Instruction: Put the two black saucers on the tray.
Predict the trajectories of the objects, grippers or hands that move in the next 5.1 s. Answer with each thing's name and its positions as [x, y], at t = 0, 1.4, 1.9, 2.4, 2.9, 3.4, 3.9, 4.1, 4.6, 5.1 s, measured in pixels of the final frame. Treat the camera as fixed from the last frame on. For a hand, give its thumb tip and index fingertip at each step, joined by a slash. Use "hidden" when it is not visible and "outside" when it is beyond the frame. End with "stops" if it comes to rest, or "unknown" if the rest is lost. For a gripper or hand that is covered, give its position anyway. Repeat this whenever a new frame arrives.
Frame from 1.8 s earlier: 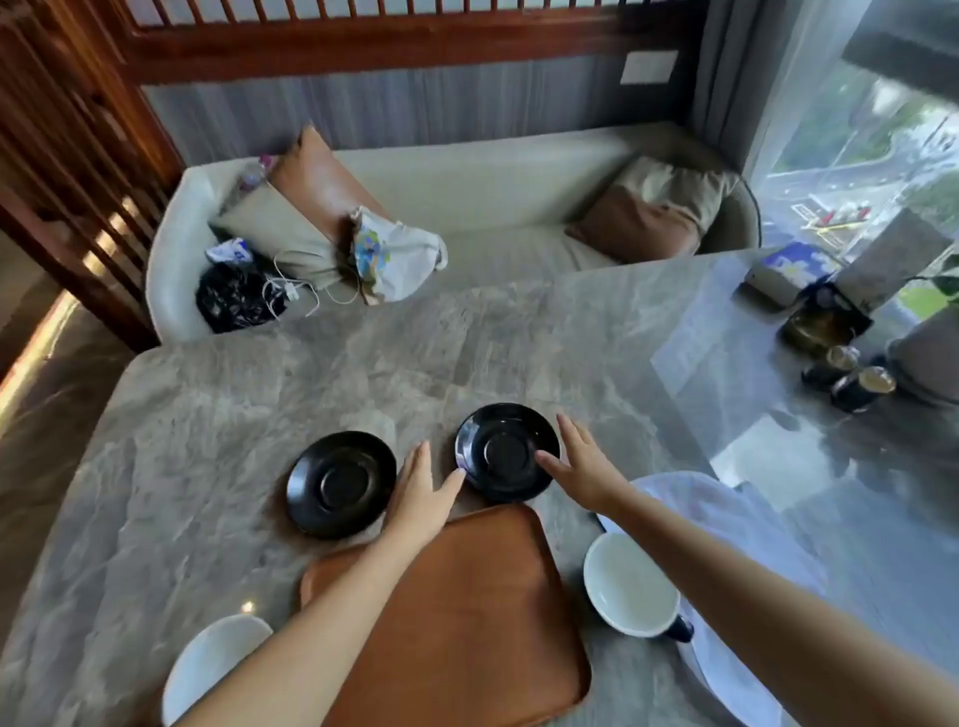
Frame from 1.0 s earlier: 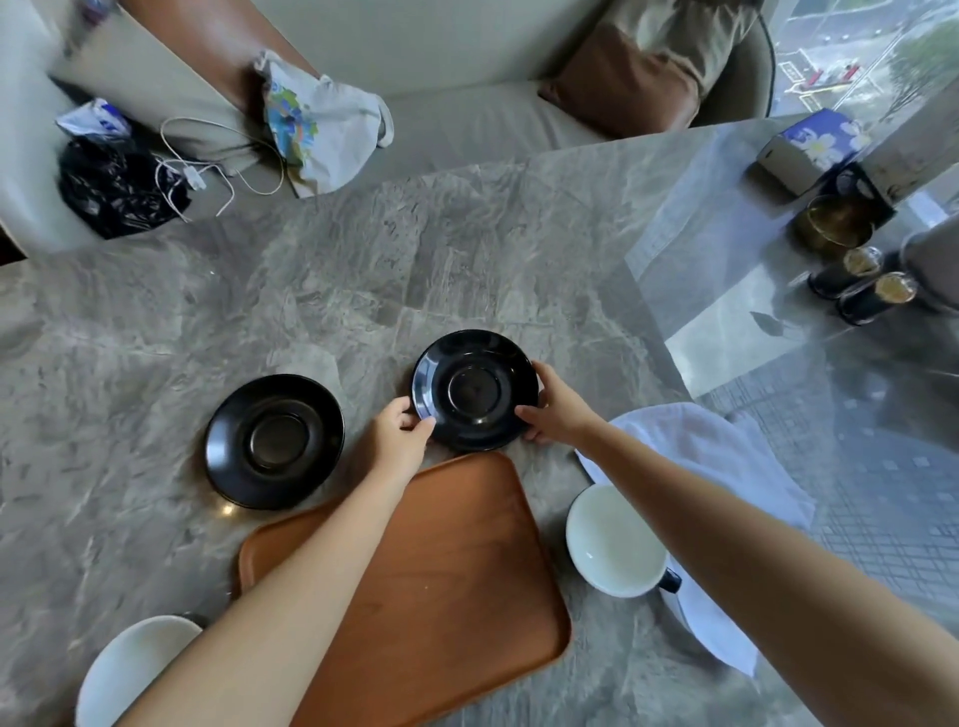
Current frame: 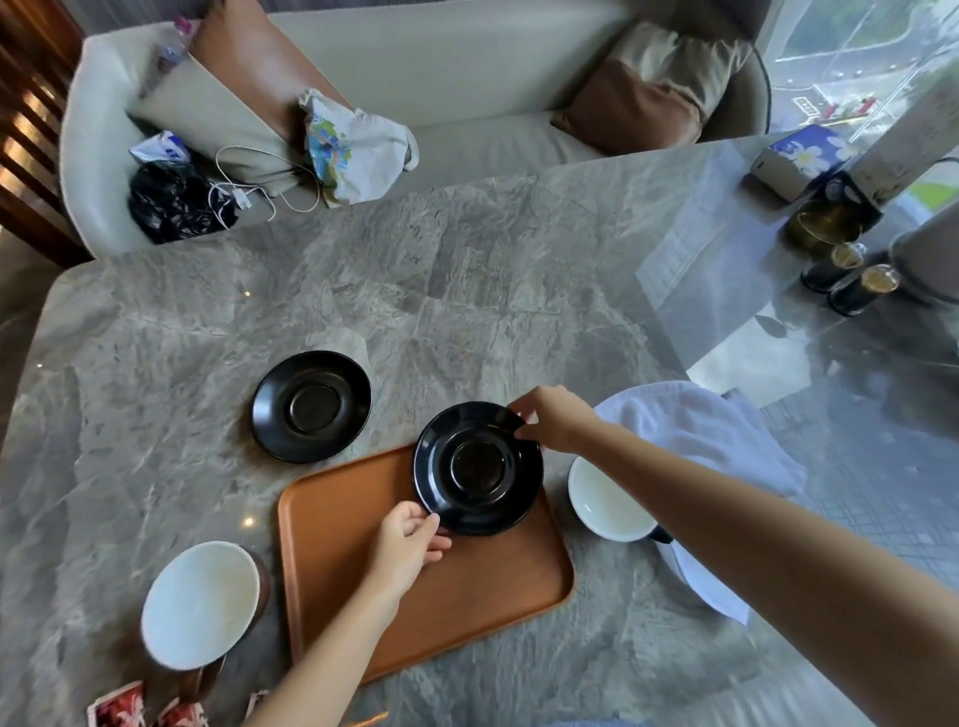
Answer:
matte black saucer: [312, 406] [312, 406] [315, 407] [311, 417] [333, 486] [346, 520] [341, 526] [336, 527] stops
left hand: [431, 514]/[435, 522] [275, 449]/[268, 452] [262, 433]/[256, 426] [254, 438]/[248, 422] [270, 459]/[276, 449] [295, 500]/[287, 494] [288, 505]/[283, 492] [279, 505]/[281, 486] [282, 503]/[291, 481] [278, 496]/[282, 476]
right hand: [520, 431]/[500, 421] [403, 405]/[402, 389] [365, 404]/[371, 389] [373, 406]/[367, 388] [387, 440]/[367, 427] [384, 463]/[365, 452] [376, 470]/[366, 450] [369, 472]/[364, 452] [369, 472]/[366, 452] [362, 469]/[361, 446]

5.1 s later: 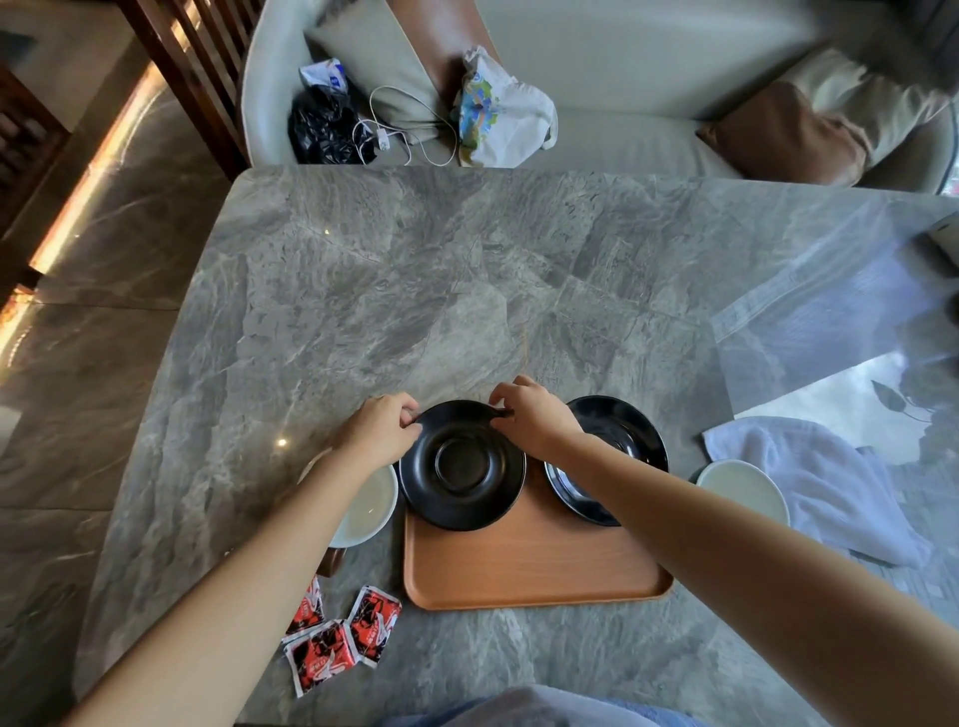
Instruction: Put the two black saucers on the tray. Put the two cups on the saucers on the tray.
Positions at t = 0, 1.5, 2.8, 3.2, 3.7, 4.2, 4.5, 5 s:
black cup with white inside: [742, 495] [740, 512] [693, 453] [638, 435] [614, 438] stops
brown cup with white inside: [360, 505] [353, 503] [353, 499] [400, 463] [458, 451] [463, 456] stops
left hand: [416, 421]/[417, 404] [347, 538]/[355, 553] [352, 524]/[360, 543] [393, 498]/[399, 522] [448, 482]/[457, 514] [455, 486]/[463, 524] [457, 484]/[464, 525] [455, 507]/[466, 530]
right hand: [493, 419]/[492, 398] [752, 552]/[736, 575] [699, 500]/[695, 527] [652, 477]/[647, 503] [631, 470]/[631, 507] [627, 468]/[616, 512] [629, 470]/[617, 513] [630, 488]/[614, 514]

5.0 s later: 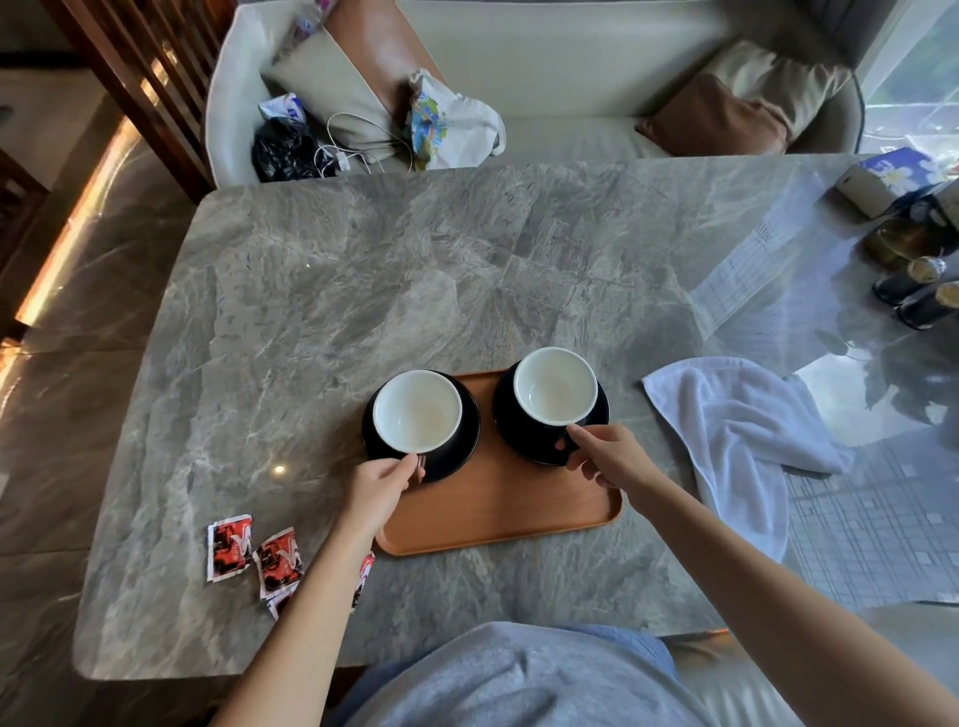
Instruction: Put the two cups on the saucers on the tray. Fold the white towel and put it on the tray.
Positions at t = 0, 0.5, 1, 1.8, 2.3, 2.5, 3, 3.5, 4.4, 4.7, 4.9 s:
white towel: [740, 429] [740, 429] [740, 429] [740, 429] [740, 429] [740, 429] [731, 424] [745, 407] [801, 338] [783, 461] [772, 466]
left hand: [412, 455]/[423, 475] [413, 469]/[422, 472] [385, 463]/[402, 467] [493, 445]/[462, 377] [661, 464]/[649, 387] [711, 475]/[710, 397] [688, 464]/[698, 429] [664, 422]/[661, 416] [705, 314]/[728, 320] [690, 445]/[691, 451] [686, 453]/[683, 457]
right hand: [568, 422]/[558, 449] [560, 440]/[547, 456] [566, 442]/[556, 457] [561, 455]/[572, 397] [668, 480]/[684, 421] [705, 506]/[722, 444] [741, 548]/[729, 507] [852, 385]/[835, 376] outside/[953, 312] [917, 439]/[885, 462] [901, 455]/[879, 477]

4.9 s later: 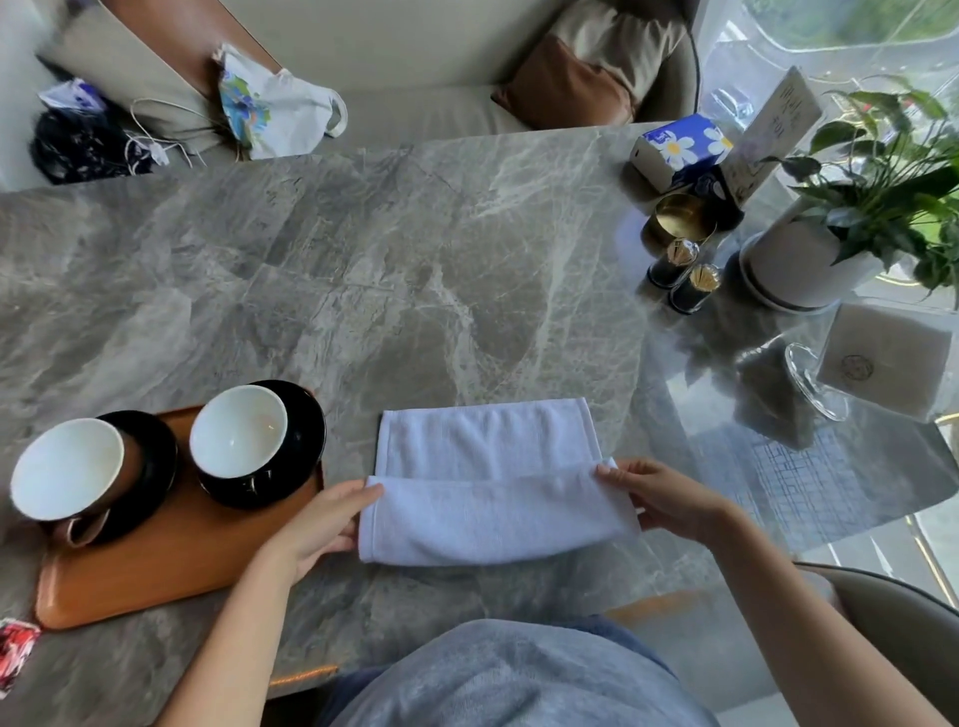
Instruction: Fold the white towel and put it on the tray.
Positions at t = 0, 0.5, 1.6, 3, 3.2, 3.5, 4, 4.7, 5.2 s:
white towel: [491, 484] [495, 467] [491, 468] [489, 465] [489, 457] [497, 434] [504, 435] [504, 432] [496, 418]
left hand: [383, 485]/[394, 485] [383, 419]/[378, 448] [379, 421]/[375, 445] [428, 472]/[414, 437] [417, 461]/[410, 434] [434, 484]/[437, 497] [454, 389]/[447, 374] [466, 336]/[469, 340] [445, 318]/[451, 323]
right hand: [595, 467]/[585, 489] [586, 396]/[586, 418] [584, 399]/[592, 421] [540, 493]/[525, 487] [556, 470]/[545, 456] [525, 401]/[517, 366] [546, 350]/[563, 336] [547, 343]/[550, 345] [530, 316]/[522, 323]

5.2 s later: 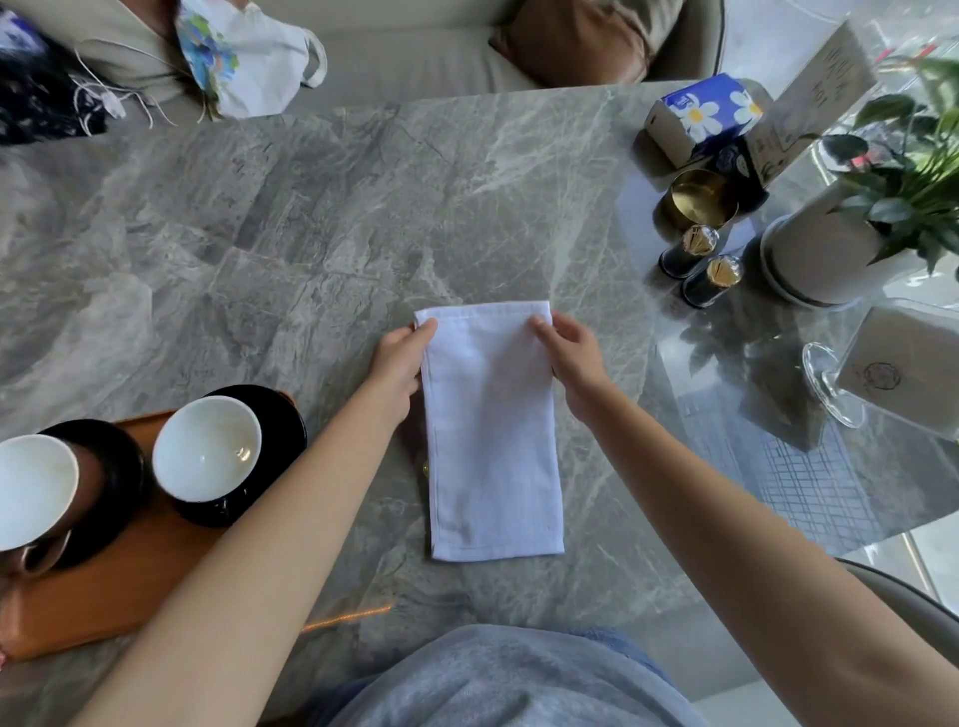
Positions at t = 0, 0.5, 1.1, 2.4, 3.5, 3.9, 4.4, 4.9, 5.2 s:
white towel: [491, 430] [473, 260] [488, 496] [488, 479] stops
left hand: [436, 321]/[444, 325] [383, 228]/[418, 220] [440, 501]/[447, 500] [434, 446]/[425, 466] [431, 503]/[423, 513] [442, 510]/[422, 468] [480, 508]/[459, 453] [481, 516]/[448, 458] [477, 542]/[470, 481]
right hand: [531, 319]/[523, 328] [565, 207]/[525, 214] [542, 479]/[524, 494] [542, 424]/[542, 448] [555, 481]/[553, 461] [553, 477]/[556, 438] [487, 492]/[487, 439] [520, 484]/[529, 427] [528, 512]/[511, 477]

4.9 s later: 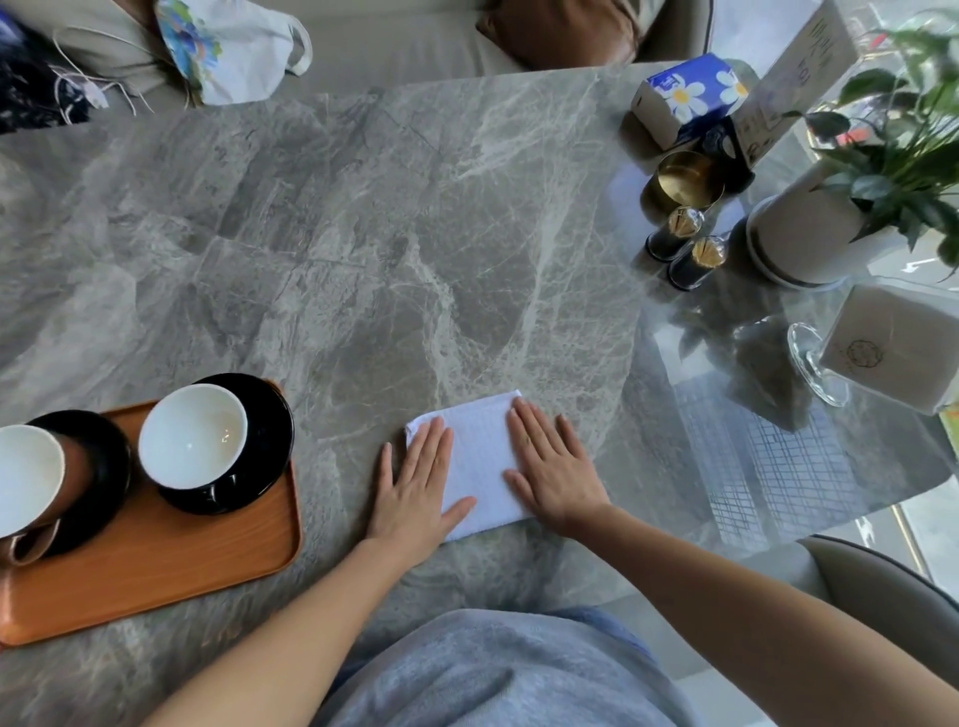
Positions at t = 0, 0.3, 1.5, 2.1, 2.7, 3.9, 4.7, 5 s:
left hand: [468, 498]/[435, 442] [464, 523]/[456, 464] [424, 513]/[448, 480] [424, 460]/[419, 473] [413, 455]/[400, 468] [445, 459]/[425, 407] [456, 476]/[402, 458] [449, 448]/[433, 448]
right hand: [507, 466]/[515, 410] [515, 493]/[497, 459] [546, 481]/[521, 459] [537, 442]/[537, 420] [527, 432]/[529, 414] [493, 439]/[506, 389] [501, 457]/[488, 430] [509, 461]/[492, 431]

